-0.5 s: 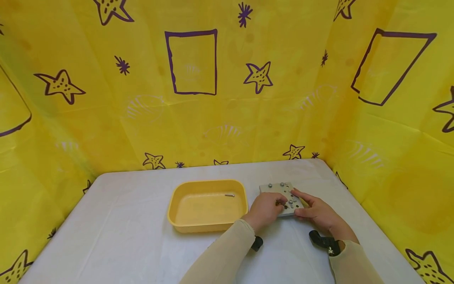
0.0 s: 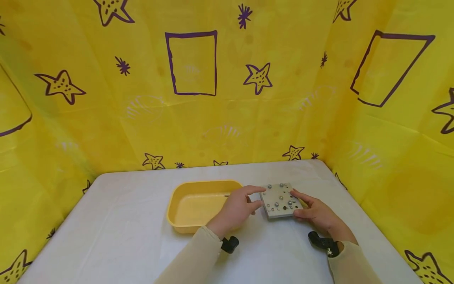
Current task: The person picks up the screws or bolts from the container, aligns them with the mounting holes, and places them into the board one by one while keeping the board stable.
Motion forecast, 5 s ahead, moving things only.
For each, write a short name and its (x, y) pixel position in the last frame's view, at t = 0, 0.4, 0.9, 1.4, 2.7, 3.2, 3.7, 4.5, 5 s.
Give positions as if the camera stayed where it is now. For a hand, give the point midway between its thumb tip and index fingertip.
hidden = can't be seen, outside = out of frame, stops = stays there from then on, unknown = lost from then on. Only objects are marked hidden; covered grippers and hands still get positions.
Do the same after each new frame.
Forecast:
small metal screw: (227, 196) (227, 196) (227, 196) (229, 198) hidden (224, 196) (233, 185) (265, 186) hidden
left hand: (264, 199) (234, 199) (229, 202) (226, 203) (221, 204) (224, 200) (235, 188) (267, 186) (275, 188)

